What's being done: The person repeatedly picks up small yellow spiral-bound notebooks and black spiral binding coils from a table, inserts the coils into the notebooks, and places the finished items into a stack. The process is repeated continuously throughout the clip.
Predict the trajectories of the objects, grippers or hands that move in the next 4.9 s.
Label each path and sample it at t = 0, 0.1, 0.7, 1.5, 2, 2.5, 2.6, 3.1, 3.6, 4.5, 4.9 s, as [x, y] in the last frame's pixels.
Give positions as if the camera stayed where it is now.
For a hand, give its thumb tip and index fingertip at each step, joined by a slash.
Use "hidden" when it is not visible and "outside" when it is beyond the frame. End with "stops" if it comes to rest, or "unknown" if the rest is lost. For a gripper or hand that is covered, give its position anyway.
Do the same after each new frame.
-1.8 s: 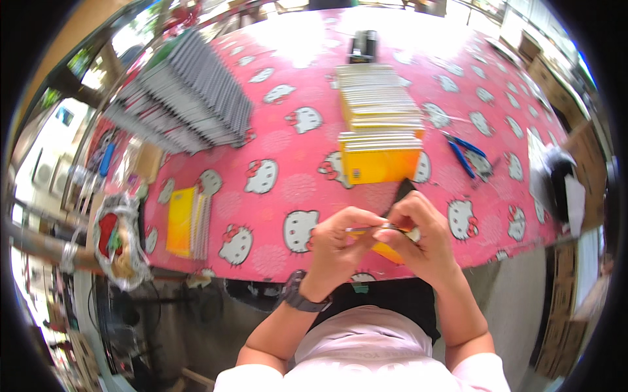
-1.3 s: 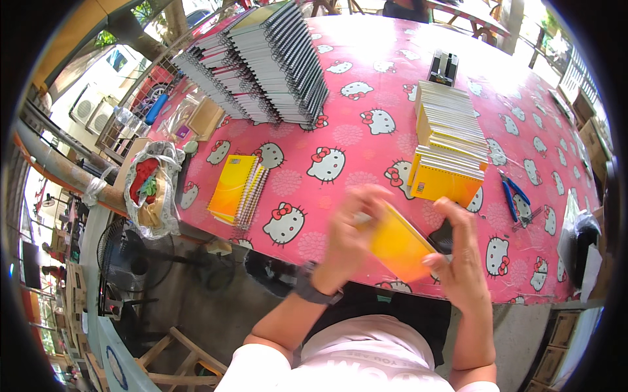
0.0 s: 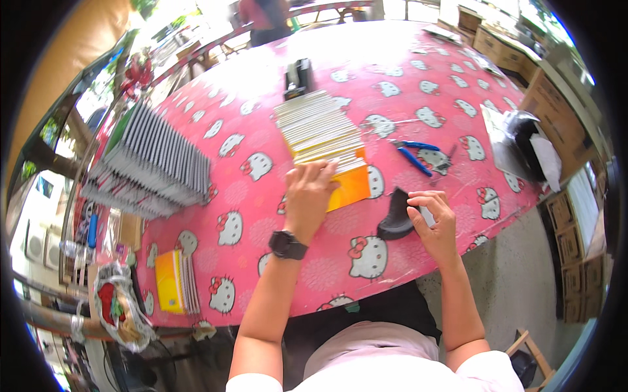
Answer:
small yellow notebook: [341, 188] [343, 184] [322, 244] [334, 248] [331, 252] [332, 249] [338, 252] [323, 255] [321, 259] [336, 251] [337, 249]
black curved rubber pad: [395, 217] [395, 217] [395, 217] [395, 217] [395, 217] [400, 218] [400, 218] [372, 242] [358, 242] [335, 229] [327, 233]
black spiral coil: hidden hidden hidden [393, 240] [393, 252] [405, 255] [395, 266] [384, 272] [375, 271] [343, 241] [352, 243]
left hand: [337, 184]/[335, 168] [333, 180]/[333, 165] [318, 248]/[326, 240] [338, 256]/[353, 237] [365, 257]/[364, 241] [368, 261]/[362, 250] [361, 263]/[354, 251] [351, 266]/[329, 226] [330, 259]/[290, 222] [313, 243]/[308, 224] [315, 242]/[310, 222]
right hand: [412, 209]/[415, 200] [436, 197]/[438, 189] [454, 142]/[450, 134] [385, 249]/[378, 239] [382, 256]/[371, 232] [394, 243]/[394, 204] [392, 247]/[389, 214] [366, 260]/[358, 245] [352, 253]/[347, 243] [346, 234]/[343, 228] [338, 230]/[333, 225]

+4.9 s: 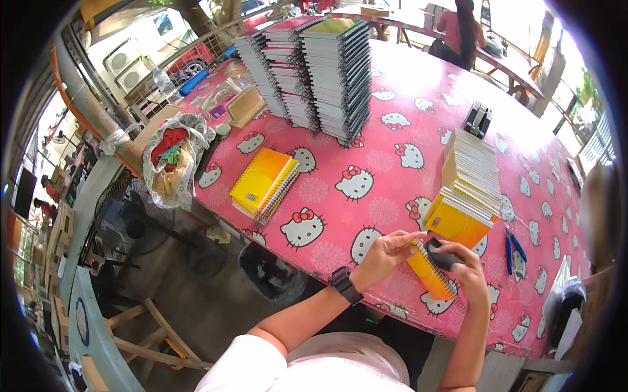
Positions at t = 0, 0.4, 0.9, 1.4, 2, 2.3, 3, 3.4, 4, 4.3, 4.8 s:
small yellow notebook: [430, 271] [430, 282] [438, 284] [437, 303] [413, 281] [266, 174] [271, 175] stops
small yellow notebook: [457, 224] [457, 224] [457, 224] [457, 224] [457, 224] [457, 224] [463, 227] [451, 233] [455, 242] stops
black curved rubber pad: [443, 255] [449, 264] [472, 274] stops
black spiral coil: [443, 275] [442, 282] [453, 284] [458, 285] [427, 267] [276, 174] hidden hidden hidden hidden hidden
left hand: [414, 252]/[423, 234] [415, 256]/[428, 242] [433, 265]/[443, 259] [447, 285]/[452, 278] [414, 254]/[411, 248] [292, 129]/[284, 137] [456, 216]/[467, 207] [440, 226]/[454, 222] [444, 235]/[460, 232] [439, 229]/[455, 224] [441, 234]/[456, 230]
right hand: [452, 259]/[439, 251] [459, 274]/[441, 258] [469, 290]/[486, 273] [449, 290]/[460, 281] [440, 289]/[456, 263] [464, 288]/[472, 275] [482, 284]/[483, 279] [495, 363]/[516, 350] [555, 312]/[560, 309] [558, 319]/[573, 318] [544, 319]/[561, 313]

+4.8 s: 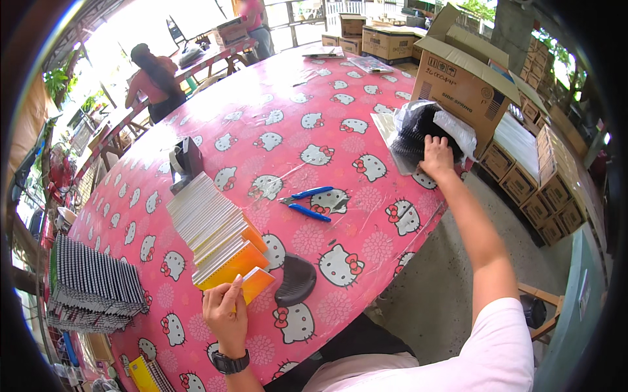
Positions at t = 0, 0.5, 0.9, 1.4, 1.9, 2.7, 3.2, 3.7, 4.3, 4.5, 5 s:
small yellow notebook: [247, 287] [245, 291] [248, 293] [242, 316] [245, 330] [249, 334] [252, 336] [251, 345] stops
black curved rubber pad: [295, 280] [295, 280] [295, 280] [295, 280] [295, 280] [295, 280] [295, 280] [289, 282] [291, 285] [296, 329] [283, 328]
black spiral coil: hidden hidden hidden [302, 274] [289, 291] [293, 304] [290, 313] [307, 328] [303, 336] stops
bunch of black spiral coils: [416, 145] [391, 155] [386, 162] [397, 166] stops
left hand: [238, 292]/[239, 278] [243, 293]/[244, 281] [245, 295]/[249, 284] [242, 319]/[242, 305] [258, 324]/[248, 309] [267, 326]/[267, 317] [267, 329]/[266, 317] [283, 336]/[276, 329] [286, 340]/[274, 333] [274, 343]/[264, 338] [274, 342]/[246, 318]
right hand: [422, 163]/[429, 138] [391, 175]/[396, 169] [390, 164]/[388, 149] [298, 284]/[289, 271] [287, 298]/[275, 279] [291, 312]/[281, 308] [292, 319]/[280, 316] [293, 313]/[277, 290] [299, 308]/[287, 284] [305, 334]/[285, 324] [288, 338]/[275, 327]

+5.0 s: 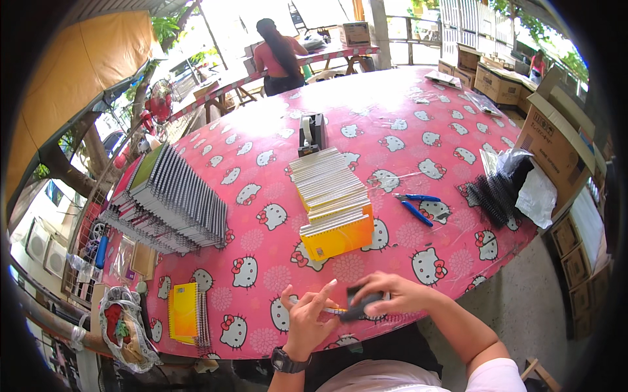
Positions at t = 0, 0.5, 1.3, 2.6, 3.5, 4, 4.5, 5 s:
small yellow notebook: [324, 308] [321, 306] [337, 318] [339, 312] [343, 311] [338, 328] [183, 296] [183, 308]
black curved rubber pad: [361, 303] [353, 294] [370, 266] [360, 264] [376, 259] stops
black spiral coil: [378, 318] [371, 311] [356, 318] [347, 300] [361, 298] [361, 315] [205, 303] [197, 311]
left hand: [343, 315]/[333, 282] [314, 306]/[295, 281] [316, 313]/[312, 303] [307, 309]/[307, 297] [341, 302]/[337, 294] [340, 307]/[337, 302] [158, 319]/[151, 309] [185, 315]/[161, 303]
right hand: [368, 310]/[356, 299] [362, 303]/[349, 290] [382, 270]/[373, 268] [367, 279]/[370, 261] [339, 307]/[350, 290] [336, 314]/[347, 296] [368, 275]/[373, 236] [390, 274]/[392, 249]

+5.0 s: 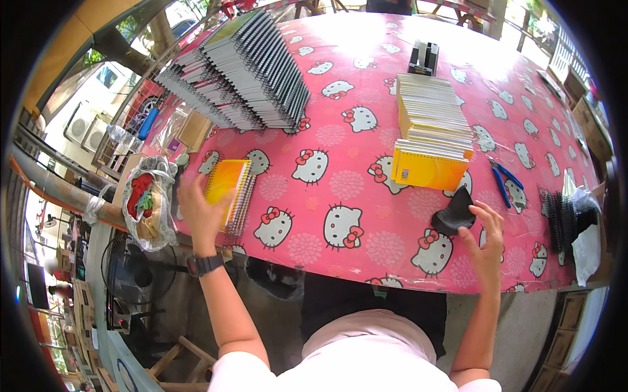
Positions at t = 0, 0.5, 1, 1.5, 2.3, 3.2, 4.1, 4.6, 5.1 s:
small yellow notebook: [430, 171] [430, 171] [430, 171] [439, 165] [412, 227] [410, 232] [392, 232] stops
black curved rubber pad: [454, 213] [454, 213] [454, 213] [454, 213] [454, 213] [454, 213] [447, 210] [443, 248] [430, 246]
black spiral coil: hidden hidden hidden hidden hidden [462, 235] [453, 264] [451, 278] [445, 271]
left hand: [222, 196]/[199, 176] [250, 189]/[225, 147] [261, 160]/[239, 140] [429, 153]/[437, 142] [405, 232]/[426, 221] [410, 235]/[423, 225] [428, 262]/[428, 243] [403, 256]/[404, 243] [406, 248]/[409, 206]
right hand: [459, 233]/[472, 208] [455, 242]/[463, 219] [457, 239]/[464, 222] [490, 237]/[493, 230] [539, 192]/[542, 181] [454, 238]/[453, 224] [435, 231]/[451, 196] [447, 259]/[432, 246] [439, 249]/[421, 239]

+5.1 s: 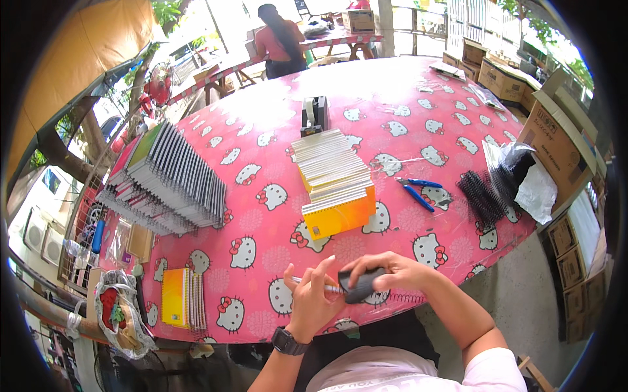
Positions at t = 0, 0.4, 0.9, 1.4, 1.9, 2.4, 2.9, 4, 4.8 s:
small yellow notebook: [327, 287] [333, 290] [337, 296] [344, 293] [347, 285] [343, 285] [341, 295] [180, 317] [177, 296]
black curved rubber pad: [361, 284] [350, 268] [341, 275] [357, 254] [353, 252] [353, 252] [353, 252] [353, 252] [400, 240]
black spiral coil: [388, 297] [371, 283] [364, 292] [353, 285] [356, 272] [347, 276] [347, 282] [179, 310] [190, 297]
left hand: [349, 292]/[332, 258] [311, 287]/[300, 269] [309, 292]/[307, 281] [314, 289]/[315, 278] [321, 276]/[324, 267] [322, 277]/[321, 268] [322, 283]/[320, 273] [132, 290]/[145, 287] [330, 224]/[326, 211]
right hand: [366, 284]/[353, 281] [353, 268]/[347, 266] [355, 274]/[338, 274] [355, 266]/[358, 237] [340, 278]/[343, 268] [338, 279]/[333, 265] [335, 283]/[330, 267] [358, 261]/[359, 233] [393, 254]/[410, 224]

